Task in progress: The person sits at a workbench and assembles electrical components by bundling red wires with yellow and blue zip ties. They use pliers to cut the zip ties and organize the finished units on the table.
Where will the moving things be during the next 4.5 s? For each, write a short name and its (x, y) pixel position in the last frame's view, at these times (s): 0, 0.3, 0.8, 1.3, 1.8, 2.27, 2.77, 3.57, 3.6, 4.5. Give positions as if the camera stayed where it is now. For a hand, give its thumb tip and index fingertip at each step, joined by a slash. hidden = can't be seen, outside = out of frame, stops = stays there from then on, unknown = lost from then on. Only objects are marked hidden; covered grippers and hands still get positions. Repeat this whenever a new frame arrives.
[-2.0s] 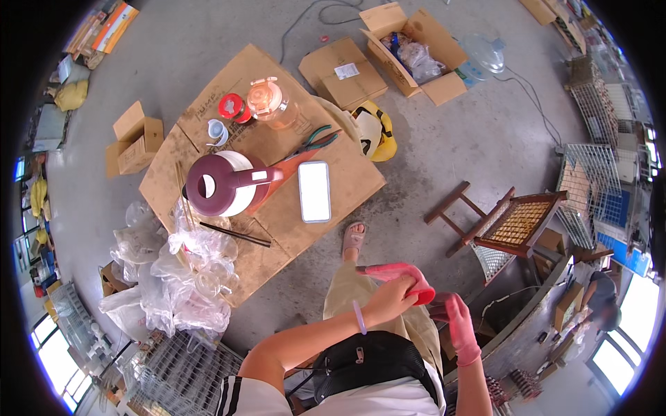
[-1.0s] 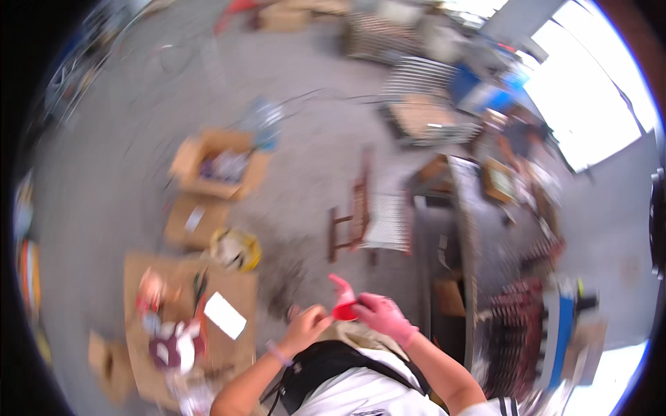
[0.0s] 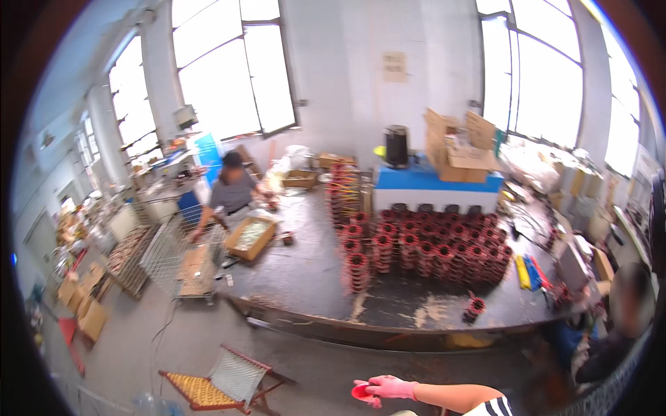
left hand: outside outside outside outside (445, 373)/(448, 364) (462, 286)/(476, 299) (466, 231)/(475, 219) (460, 192)/(483, 185) (457, 188)/(483, 181) (497, 179)/(551, 199)
right hand: (365, 389)/(365, 390) (374, 382)/(376, 385) (364, 357)/(367, 362) (395, 358)/(398, 360) (451, 358)/(442, 360) (463, 327)/(465, 328) (447, 296)/(452, 292) (436, 297)/(442, 290) (437, 296)/(442, 290) (460, 284)/(462, 279)

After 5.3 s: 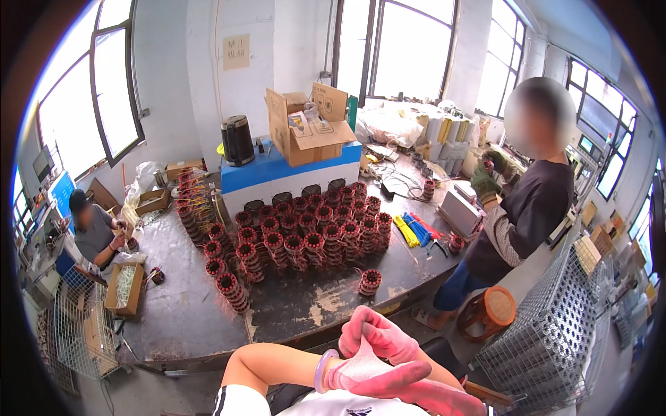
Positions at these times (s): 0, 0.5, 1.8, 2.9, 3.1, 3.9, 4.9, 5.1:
wooden chair with black and red cushion: (447, 364) (447, 364) (443, 387) (430, 397) (429, 400) (422, 379) hidden hidden
left hand: (404, 329)/(476, 369) (383, 348)/(463, 358) (312, 378)/(302, 389) (318, 368)/(311, 369) (303, 373)/(294, 375) (287, 363)/(284, 368) (392, 357)/(383, 359) (399, 364)/(397, 368)
right hand: (372, 327)/(358, 334) (348, 337)/(342, 344) outside outside outside (422, 377)/(424, 374) (400, 355)/(396, 353) (401, 373)/(400, 372)

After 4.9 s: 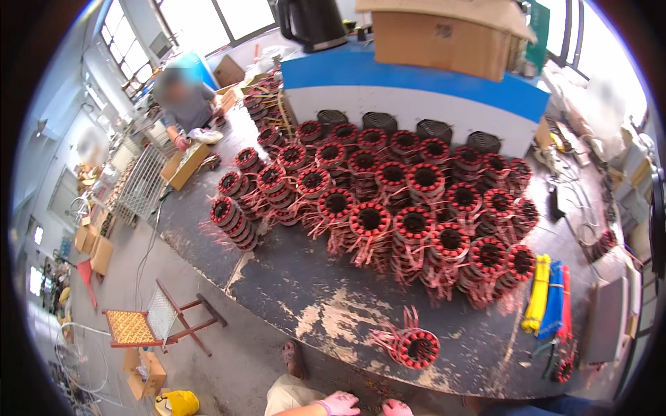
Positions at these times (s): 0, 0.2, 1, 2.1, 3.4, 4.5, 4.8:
wooden chair with black and red cushion: hidden hidden outside (343, 394) hidden hidden hidden
left hand: (359, 412)/(355, 401) outside outside (346, 384)/(336, 382) (356, 357)/(361, 347) (405, 362)/(415, 356) (393, 361)/(401, 348)
right hand: (380, 409)/(382, 403) outside/(371, 414) outside (335, 393)/(339, 391) (353, 377)/(359, 370) (414, 378)/(426, 364) (407, 351)/(419, 338)

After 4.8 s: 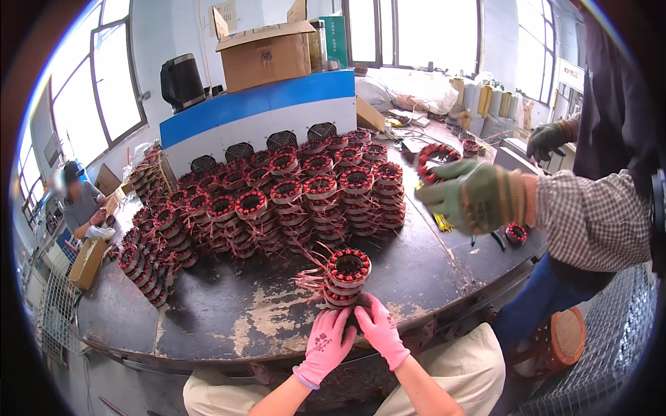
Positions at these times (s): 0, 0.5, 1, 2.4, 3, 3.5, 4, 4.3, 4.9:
green-handled cutting pliers: (491, 238) hidden hidden (202, 319) (213, 320) stops
yellow wire bundle: (441, 220) (441, 220) (441, 220) (441, 220) (441, 220) (441, 220) (428, 195) (442, 208) (434, 228)
small black object: (354, 315) (337, 321) (334, 327) (331, 358) hidden hidden (267, 336) (272, 331) (276, 327)
left hand: (352, 330)/(348, 308) (339, 325)/(339, 313) (339, 324)/(339, 315) (212, 329)/(201, 324) (267, 316)/(255, 300) (268, 321)/(257, 302) (267, 334)/(257, 315) (273, 330)/(265, 312) (271, 321)/(263, 305)
right hand: (357, 308)/(360, 294) (340, 322)/(338, 308) (484, 248)/(492, 246) (327, 369)/(323, 355) (326, 382)/(331, 367) (377, 330)/(379, 327) (423, 204)/(436, 202) (433, 198)/(444, 192) (417, 229)/(429, 219)

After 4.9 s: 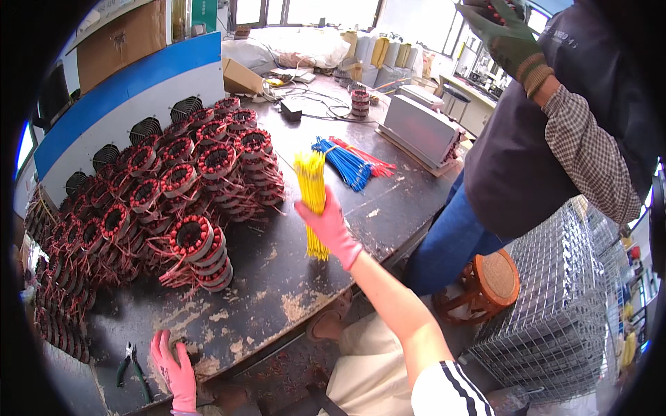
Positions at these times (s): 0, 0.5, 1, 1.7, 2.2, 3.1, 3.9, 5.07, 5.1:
yellow wire bundle: (313, 204) (347, 218) (341, 241) stops
blue wire bundle: (343, 163) (343, 163) (343, 163) (343, 163) (335, 160) (353, 151) (366, 214) (360, 229) (360, 229)
left hand: (178, 347)/(165, 332) (179, 344)/(166, 330) (181, 345)/(166, 331) (178, 349)/(163, 334) (182, 356)/(165, 341) (182, 353)/(168, 339) (177, 350)/(165, 335) (184, 358)/(169, 343) (184, 359)/(169, 344)
right hand: (296, 206)/(309, 191) (340, 225)/(351, 212) (329, 215)/(353, 206) (329, 243)/(338, 221) (333, 167)/(352, 148) (343, 157)/(352, 142) (353, 214)/(371, 199) (344, 161)/(357, 152) (343, 161)/(355, 154)

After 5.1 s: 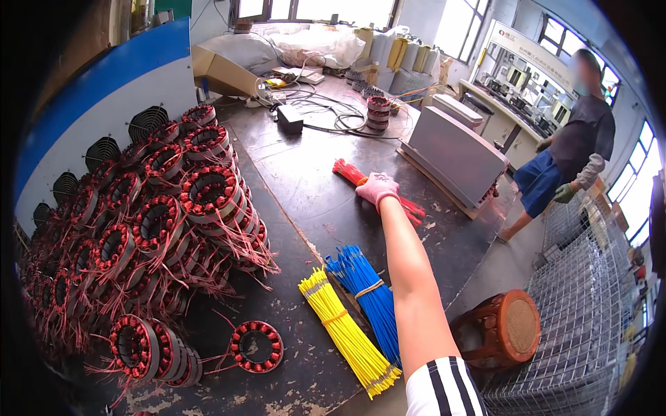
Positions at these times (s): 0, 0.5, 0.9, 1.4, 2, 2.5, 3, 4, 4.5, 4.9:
red wire bundle: (376, 190) (482, 204) (466, 231) (399, 268) (400, 269) (402, 261) (416, 284) stops
left hand: outside/(147, 414) outside/(147, 413) outside/(143, 403) outside/(145, 401) outside/(146, 402) outside/(147, 403) outside/(151, 406) outside outside outside
right hand: (357, 192)/(372, 182) (446, 187)/(455, 179) (437, 220)/(442, 216) (384, 268)/(412, 252) (396, 241)/(410, 225) (399, 236)/(404, 224) (359, 299)/(362, 262) outside outside (132, 370)/(124, 343)

